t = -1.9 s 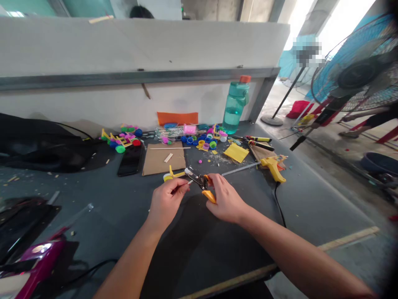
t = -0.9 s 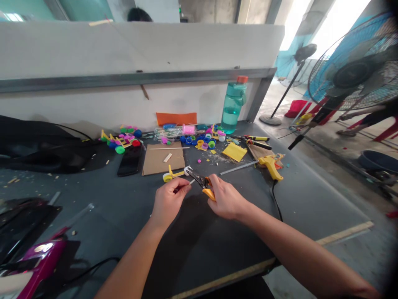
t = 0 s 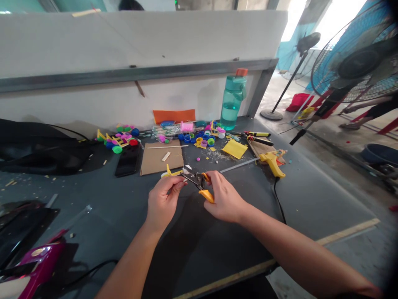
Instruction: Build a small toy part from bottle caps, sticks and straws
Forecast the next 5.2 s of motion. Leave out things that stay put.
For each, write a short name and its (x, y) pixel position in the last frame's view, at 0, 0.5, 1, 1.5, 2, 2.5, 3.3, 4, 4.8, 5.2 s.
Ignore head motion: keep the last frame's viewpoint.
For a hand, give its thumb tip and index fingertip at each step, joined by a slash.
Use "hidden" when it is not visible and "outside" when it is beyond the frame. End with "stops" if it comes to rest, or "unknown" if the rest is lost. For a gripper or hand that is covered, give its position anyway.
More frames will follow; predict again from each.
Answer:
right hand: (210, 199)/(204, 181) (208, 200)/(203, 181) (209, 201)/(203, 183) (209, 203)/(204, 188) (210, 200)/(207, 188) (209, 199)/(209, 190) (208, 200)/(203, 182) stops

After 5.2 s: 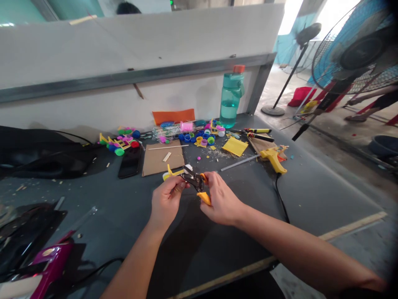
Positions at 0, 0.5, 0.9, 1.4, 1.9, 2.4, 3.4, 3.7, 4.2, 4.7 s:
right hand: (204, 200)/(200, 180) (205, 200)/(200, 182) (205, 200)/(200, 184) (207, 200)/(204, 187) (208, 197)/(207, 185) (208, 196)/(208, 188) (206, 199)/(203, 183) (207, 198)/(203, 182) (206, 198)/(203, 178) (205, 197)/(202, 176)

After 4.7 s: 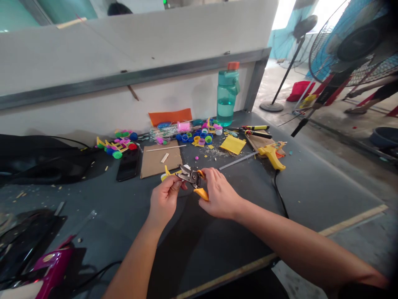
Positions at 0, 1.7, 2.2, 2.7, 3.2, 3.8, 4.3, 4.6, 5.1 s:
orange-handled cutting pliers: (196, 181) (199, 177) (204, 173) (194, 182) stops
left hand: (181, 181)/(185, 188) (178, 179)/(181, 177) (180, 181)/(185, 176) (181, 183)/(185, 182) stops
right hand: (203, 198)/(200, 176) (202, 190)/(203, 182) (202, 187)/(201, 177) (200, 196)/(196, 182) (199, 198)/(196, 183) (197, 195)/(199, 184) (197, 195)/(198, 181) (196, 197)/(197, 182) (199, 194)/(201, 186)

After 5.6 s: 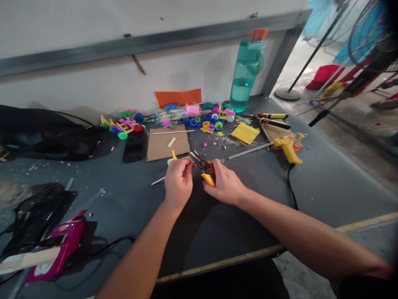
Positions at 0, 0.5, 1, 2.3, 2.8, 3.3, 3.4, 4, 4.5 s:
orange-handled cutting pliers: (205, 169) (203, 170) (205, 169) (205, 166) (205, 165) (222, 155) (227, 152) (233, 148) (232, 147)
thin white stick: (161, 180) (161, 180) (163, 176) (162, 177) (161, 178) (178, 160) (184, 154) (220, 130) (221, 137)
left hand: (191, 165)/(194, 164) (191, 166)/(194, 168) (191, 164)/(195, 166) (192, 159)/(193, 158) (192, 160)/(194, 158) (194, 162)/(195, 159) (183, 157)/(182, 153) (197, 140)/(193, 143) (202, 146)/(207, 144)

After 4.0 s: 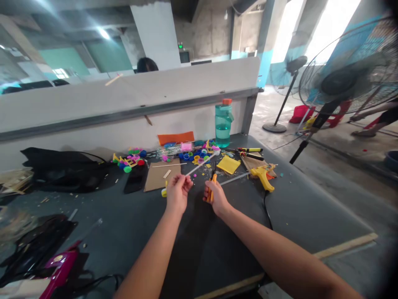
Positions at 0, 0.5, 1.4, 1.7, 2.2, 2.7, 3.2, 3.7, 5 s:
orange-handled cutting pliers: (213, 179) (212, 178) (210, 182) (205, 186) (203, 188) (203, 190) (193, 164) (182, 172) (186, 167)
thin white stick: (201, 164) (205, 169) (201, 172) (199, 177) (198, 180) (199, 179) (171, 135) (151, 133) (180, 146)
yellow toy axle with white bottle caps: (165, 192) (165, 192) (165, 192) (165, 192) (165, 192) (165, 192) (165, 192) (166, 186) (157, 151)
left hand: (184, 173)/(181, 175) (190, 177)/(194, 175) (193, 178)/(195, 177) (193, 179)/(195, 178) (192, 179)/(195, 180) (192, 180)/(196, 180) (156, 148)/(159, 147) (136, 143)/(137, 142) (166, 146)/(169, 147)
right hand: (206, 181)/(209, 184) (207, 180)/(208, 183) (201, 189)/(204, 186) (196, 193)/(201, 188) (195, 195)/(200, 188) (195, 196)/(198, 187) (189, 173)/(188, 167) (181, 176)/(179, 177) (182, 174)/(183, 171)

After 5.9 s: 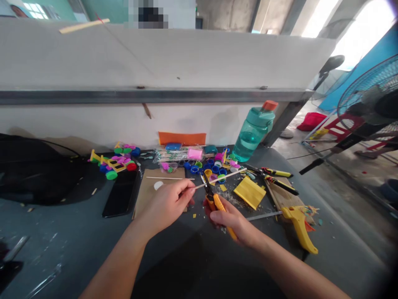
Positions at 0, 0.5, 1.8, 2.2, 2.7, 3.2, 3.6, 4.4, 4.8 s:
thin white stick: (219, 179) (220, 176) (214, 176) (218, 175) (219, 175) (217, 175) (209, 181) (197, 189) hidden
left hand: (195, 192)/(197, 195) (200, 191)/(197, 202) (192, 181)/(187, 195) (190, 180)/(190, 194) (189, 185)/(192, 193) (192, 185)/(193, 185) (196, 182)/(196, 181) (203, 190)/(205, 197) (203, 193)/(206, 198)
right hand: (211, 216)/(207, 208) (211, 215)/(207, 206) (208, 213)/(207, 207) (208, 213)/(209, 205) (208, 214)/(210, 205) (211, 213)/(211, 207) (214, 217)/(207, 213) (215, 219)/(218, 197) (215, 220)/(217, 197)

